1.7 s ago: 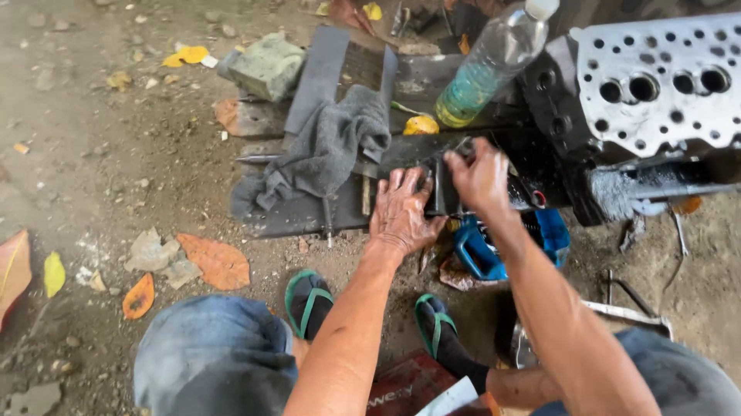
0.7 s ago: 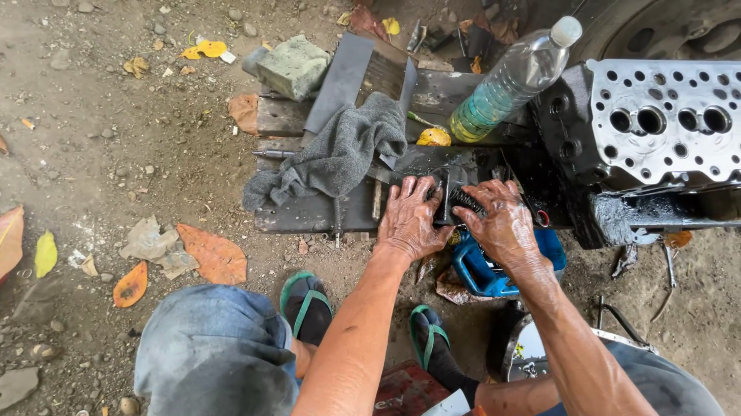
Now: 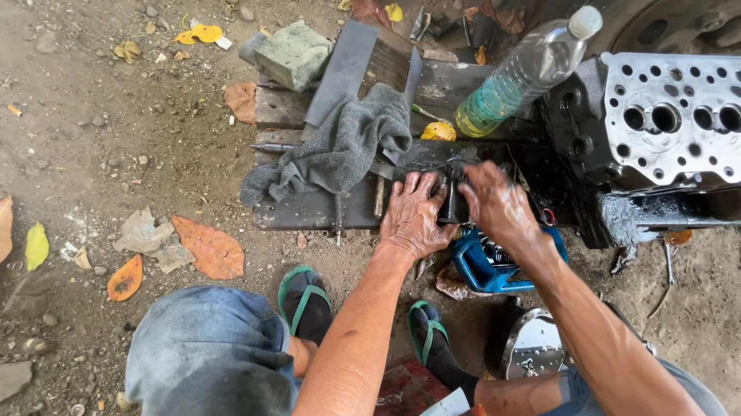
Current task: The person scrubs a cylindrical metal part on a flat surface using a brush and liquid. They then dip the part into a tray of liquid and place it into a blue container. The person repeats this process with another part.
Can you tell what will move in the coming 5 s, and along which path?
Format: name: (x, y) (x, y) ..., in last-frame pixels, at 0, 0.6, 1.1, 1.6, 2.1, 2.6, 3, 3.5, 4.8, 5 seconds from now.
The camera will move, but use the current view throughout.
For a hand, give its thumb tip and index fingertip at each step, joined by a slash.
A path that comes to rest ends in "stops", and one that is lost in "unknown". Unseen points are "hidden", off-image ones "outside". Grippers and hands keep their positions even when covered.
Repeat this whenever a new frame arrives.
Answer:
black metal coil spring: (460, 174) (461, 177) (460, 174) (460, 171) (464, 169) (460, 203) (458, 203) hidden (464, 203) (474, 155)
right hand: (461, 186)/(464, 167) (463, 188)/(462, 172) (453, 202)/(444, 182) (462, 180)/(454, 160) (461, 188)/(460, 156) (465, 215)/(462, 191) (458, 213)/(456, 195) (467, 181)/(463, 164) (465, 213)/(463, 196) (467, 162)/(472, 145)

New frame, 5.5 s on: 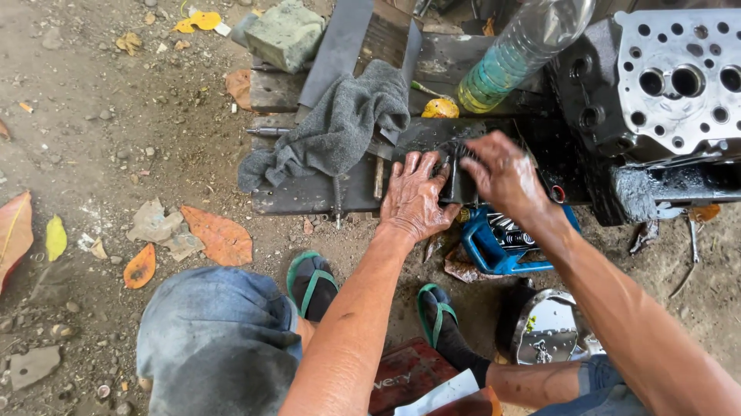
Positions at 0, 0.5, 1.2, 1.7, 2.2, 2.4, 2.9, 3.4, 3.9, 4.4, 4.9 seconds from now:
black metal coil spring: (465, 151) (475, 140) (474, 138) (477, 145) (478, 140) (469, 180) (469, 190) (465, 161) (473, 142) (469, 152) (471, 157)
right hand: (463, 164)/(467, 144) (463, 158)/(471, 123) (470, 147)/(473, 128) (470, 161)/(474, 131) (471, 152)/(475, 129) (469, 192)/(467, 167) (466, 200)/(466, 180) (468, 171)/(468, 152) (467, 151)/(470, 133) (466, 159)/(467, 140) (471, 166)/(468, 148)

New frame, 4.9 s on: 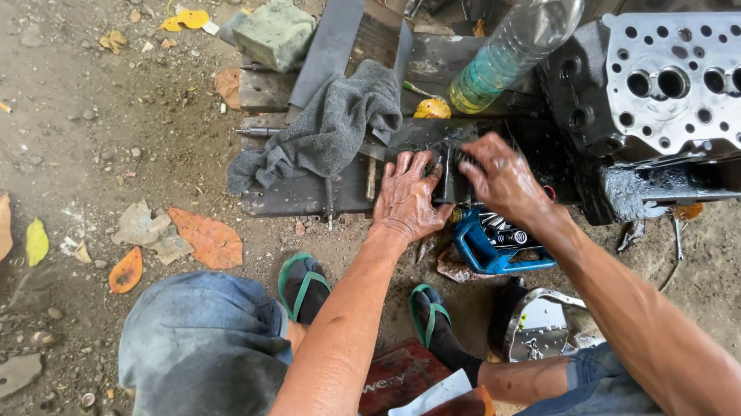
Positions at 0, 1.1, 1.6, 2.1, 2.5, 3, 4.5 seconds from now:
black metal coil spring: (463, 157) (462, 193) (458, 180) (472, 151) (464, 143) (456, 165) (469, 182)
right hand: (463, 166)/(460, 148) (462, 203)/(456, 182) (466, 186)/(460, 169) (472, 161)/(467, 144) (467, 154)/(461, 136) (461, 176)/(457, 156) (466, 187)/(465, 169)

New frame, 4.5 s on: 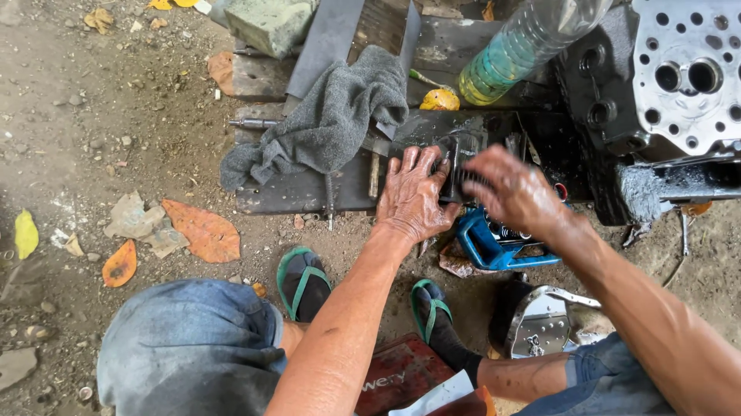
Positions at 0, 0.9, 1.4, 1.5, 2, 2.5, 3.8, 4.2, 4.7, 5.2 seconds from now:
black metal coil spring: (472, 179) (479, 157) (486, 134) (480, 128) (477, 139) (500, 131) (479, 165) (480, 172) (510, 149) (484, 170)
right hand: (469, 184)/(468, 165) (471, 167)/(473, 147) (474, 147)/(479, 124) (474, 142)/(478, 117) (472, 149)/(475, 129) (486, 146)/(499, 126) (461, 176)/(475, 158) (457, 181)/(471, 164) (487, 160)/(508, 143) (468, 185)/(483, 162)

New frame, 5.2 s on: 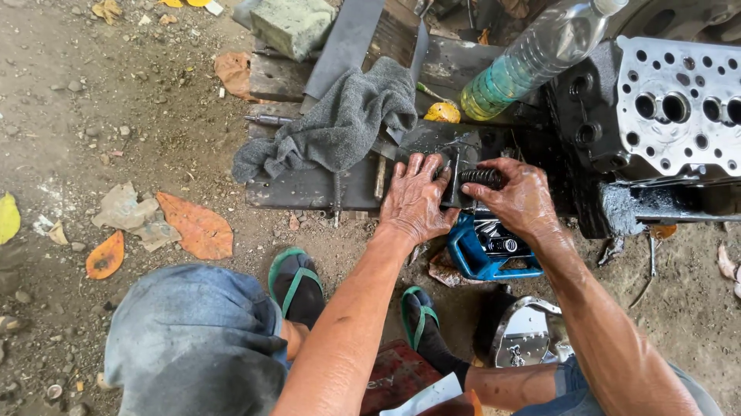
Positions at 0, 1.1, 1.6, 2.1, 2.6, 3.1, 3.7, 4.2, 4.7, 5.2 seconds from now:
black metal coil spring: (480, 177) (486, 150) (477, 186) (482, 176) (649, 115) (680, 259) (500, 320) (511, 328) (525, 336) (547, 346)
left hand: (452, 212)/(445, 172) (449, 211)/(446, 174) (447, 209)/(443, 171) (449, 215)/(445, 176) (434, 206)/(425, 171) (400, 203)/(397, 177) (400, 209)/(400, 184) (406, 204)/(407, 180) (406, 199)/(400, 179) (412, 198)/(408, 176)
right hand: (466, 190)/(480, 169) (465, 158)/(480, 151) (457, 189)/(470, 188) (457, 180)/(475, 177) (697, 93)/(635, 122) (703, 261)/(669, 256) (496, 321)/(507, 323) (478, 327)/(478, 325) (537, 346)/(534, 341) (560, 364)/(558, 336)

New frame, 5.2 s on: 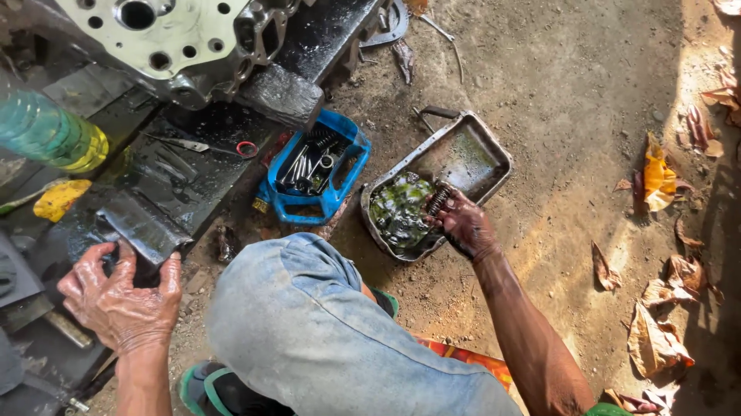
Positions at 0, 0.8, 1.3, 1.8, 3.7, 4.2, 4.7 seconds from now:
left hand: (172, 261)/(142, 253) (182, 269)/(139, 252) (186, 269)/(146, 250) (185, 271)/(145, 250) (168, 277)/(138, 270) (168, 276)/(138, 272) (169, 283)/(140, 271)
right hand: (452, 208)/(442, 180) (338, 151)/(344, 151) (350, 173)/(354, 161) (373, 161)/(355, 157) (421, 215)/(411, 222) (422, 217)/(416, 209) (425, 200)/(424, 202)

